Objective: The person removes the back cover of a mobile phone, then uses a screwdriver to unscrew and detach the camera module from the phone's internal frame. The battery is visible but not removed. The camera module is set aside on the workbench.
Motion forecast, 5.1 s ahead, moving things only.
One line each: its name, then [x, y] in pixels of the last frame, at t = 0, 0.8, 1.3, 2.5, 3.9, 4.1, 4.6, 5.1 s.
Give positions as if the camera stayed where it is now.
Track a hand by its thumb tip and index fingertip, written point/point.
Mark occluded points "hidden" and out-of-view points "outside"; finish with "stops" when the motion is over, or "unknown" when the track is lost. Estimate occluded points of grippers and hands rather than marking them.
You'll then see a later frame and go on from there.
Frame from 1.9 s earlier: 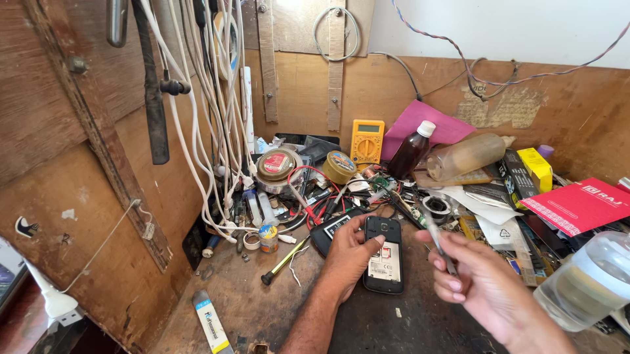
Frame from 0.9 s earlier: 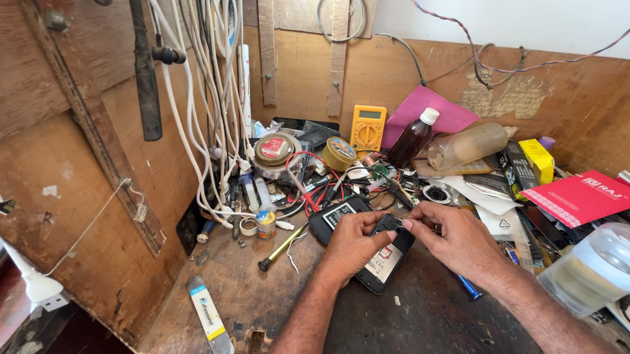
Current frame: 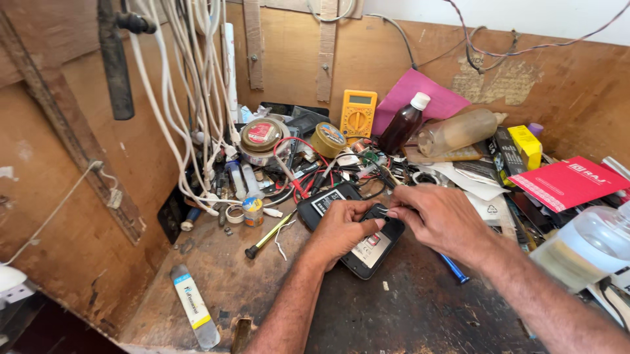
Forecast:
black phone with open back: [372, 243] [372, 244] [374, 245] [374, 243] [361, 229] [370, 236] [377, 244] [376, 232]
metal tweezers: [385, 209] [388, 206] [388, 208] hidden [420, 236] [419, 232] [418, 232] [421, 236]
red and white SIM card: [373, 240] [373, 241] [375, 242] [375, 240] [363, 227] [372, 233] [379, 242] [377, 229]
left hand: [383, 226]/[386, 209] [382, 224]/[384, 206] [382, 227]/[381, 205] [383, 225]/[382, 204] [360, 217]/[347, 186] [368, 225]/[355, 192] [373, 235]/[367, 198] [369, 233]/[353, 192]
right hand: [391, 213]/[397, 204] [392, 213]/[397, 204] [389, 217]/[398, 215] [432, 204]/[433, 208] [419, 247]/[421, 232] [424, 246]/[425, 228] [426, 249]/[424, 230] [421, 247]/[424, 230]

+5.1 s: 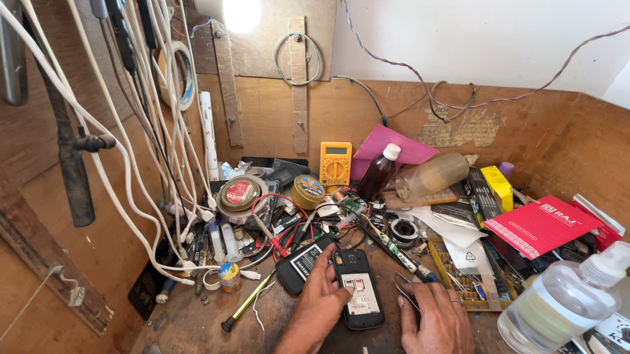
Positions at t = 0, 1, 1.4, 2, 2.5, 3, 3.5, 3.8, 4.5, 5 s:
black phone with open back: [358, 288] [368, 267] [367, 268] [371, 269] [374, 287] [369, 294] [363, 294] stops
metal tweezers: [405, 289] [402, 266] [402, 267] [403, 268] [404, 269] [402, 271] stops
black back cover with Samsung battery: [303, 264] [303, 264] [303, 264] [303, 264] [303, 264] [303, 264] [316, 258] [308, 259] [314, 299] [286, 264]
red and white SIM card: [359, 285] [369, 264] [368, 265] [373, 268] [374, 283] [369, 287] [364, 291] stops
left hand: [350, 292]/[333, 247] [362, 263]/[359, 236] [358, 266]/[354, 235] [363, 269]/[362, 232] [359, 271]/[350, 239] [366, 292]/[351, 264] [320, 279]/[310, 245] [316, 279]/[296, 230] [323, 325]/[299, 274] [300, 287]/[275, 246]
right hand: [405, 301]/[407, 282] [404, 277]/[406, 266] [370, 298]/[388, 261] [381, 288]/[392, 255] [403, 278]/[407, 265] [398, 282]/[402, 274] [402, 275]/[405, 271] [400, 277]/[404, 274] [396, 281]/[401, 277] [397, 280]/[398, 273]

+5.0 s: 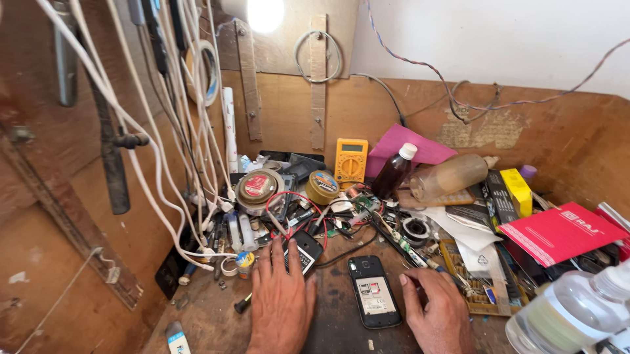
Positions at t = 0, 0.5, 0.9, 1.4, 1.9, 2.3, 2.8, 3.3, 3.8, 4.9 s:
black phone with open back: [373, 291] [376, 290] [375, 290] [374, 288] [372, 278] stops
black back cover with Samsung battery: [300, 257] [294, 270] stops
red and white SIM card: [374, 288] [378, 288] [377, 290] hidden hidden hidden [376, 288] [360, 281] [345, 275] [312, 270]
left hand: [313, 279]/[290, 238] [386, 327]/[352, 261] [389, 328]/[351, 261] [387, 323]/[349, 261] [384, 312]/[353, 252] [386, 311]/[353, 252] [382, 308]/[358, 257] [386, 287]/[373, 277] [343, 271]/[343, 265] [303, 273]/[298, 264]
right hand: [407, 279]/[408, 272] [397, 296]/[382, 281] [400, 298]/[382, 281] [404, 296]/[389, 275] [396, 298]/[388, 265] [396, 307]/[383, 279] [413, 293]/[408, 267] [419, 291]/[414, 269] [419, 290]/[415, 271] [416, 293]/[412, 277]

